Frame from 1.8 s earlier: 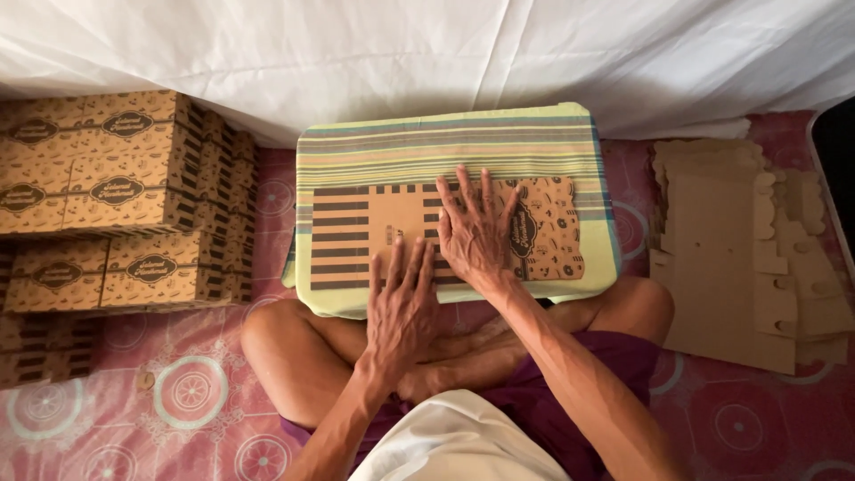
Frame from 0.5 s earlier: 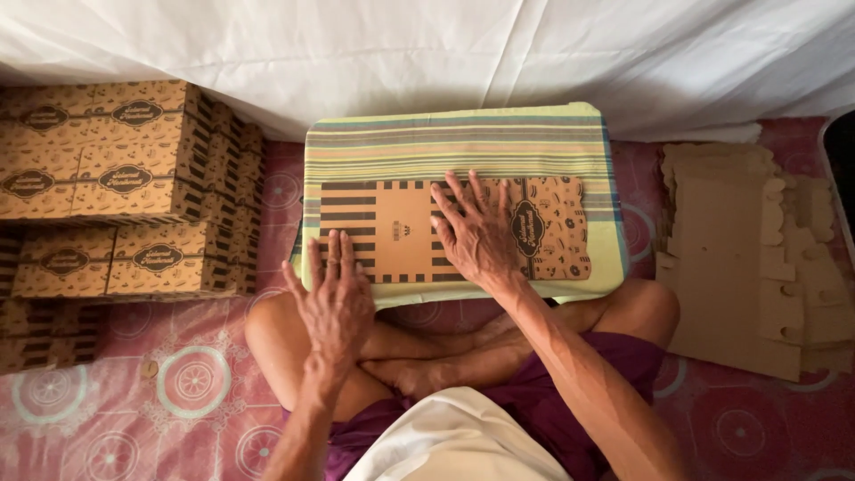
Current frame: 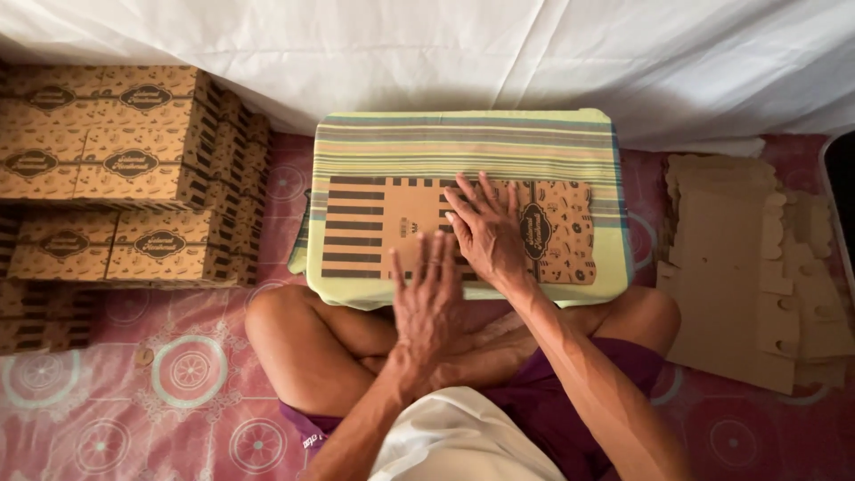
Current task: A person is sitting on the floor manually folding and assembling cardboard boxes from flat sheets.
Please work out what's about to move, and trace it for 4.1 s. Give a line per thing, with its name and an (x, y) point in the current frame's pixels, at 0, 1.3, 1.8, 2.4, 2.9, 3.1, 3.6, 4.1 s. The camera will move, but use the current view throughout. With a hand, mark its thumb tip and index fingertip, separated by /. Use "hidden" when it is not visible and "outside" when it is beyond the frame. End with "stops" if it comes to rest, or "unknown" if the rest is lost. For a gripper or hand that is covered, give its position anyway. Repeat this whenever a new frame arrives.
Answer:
left hand: (446, 276)/(452, 237) (349, 273)/(344, 231) (478, 267)/(470, 222) (402, 241)/(394, 206) (392, 218)/(383, 189) (347, 224)/(331, 192) (432, 220)/(437, 181) (355, 210)/(340, 172)
right hand: (449, 216)/(444, 193) (446, 221)/(451, 192) (461, 209)/(453, 195) (458, 209)/(454, 194) (455, 208)/(456, 189) (447, 218)/(455, 185) (458, 216)/(456, 185) (486, 231)/(499, 182)

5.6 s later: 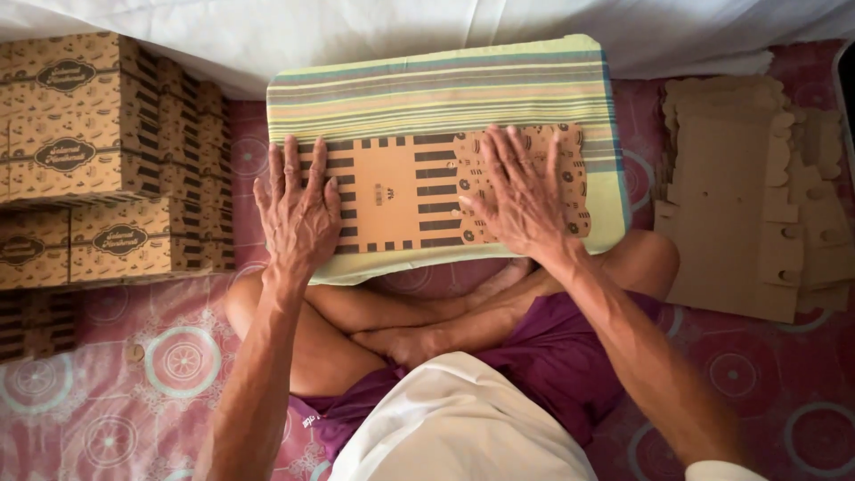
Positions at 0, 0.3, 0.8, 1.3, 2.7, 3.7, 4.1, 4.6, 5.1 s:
right hand: (469, 197)/(484, 134) (494, 198)/(508, 133) (504, 208)/(522, 138) (450, 257)/(474, 185) (492, 262)/(518, 195) (469, 215)/(496, 146) (487, 218)/(516, 154) (461, 194)/(485, 131) (540, 189)/(569, 130)

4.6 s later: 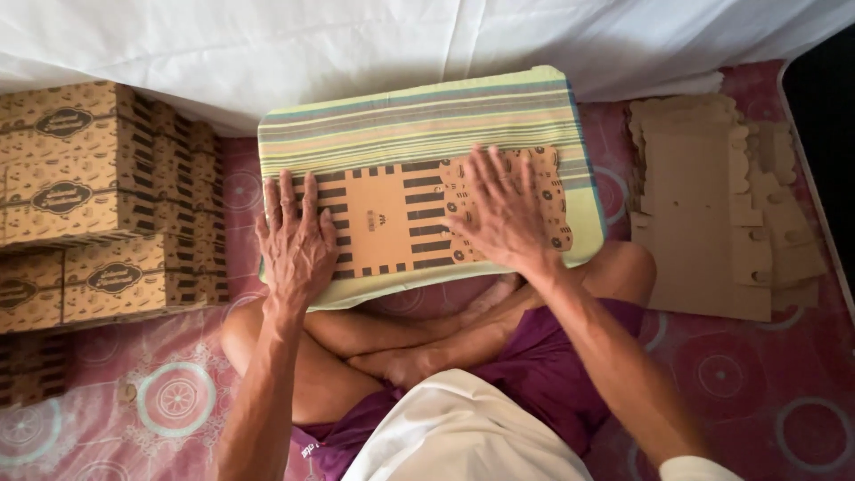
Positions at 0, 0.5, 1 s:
right hand: (447, 216)/(466, 156) (521, 207)/(544, 152) (566, 163)/(587, 127)

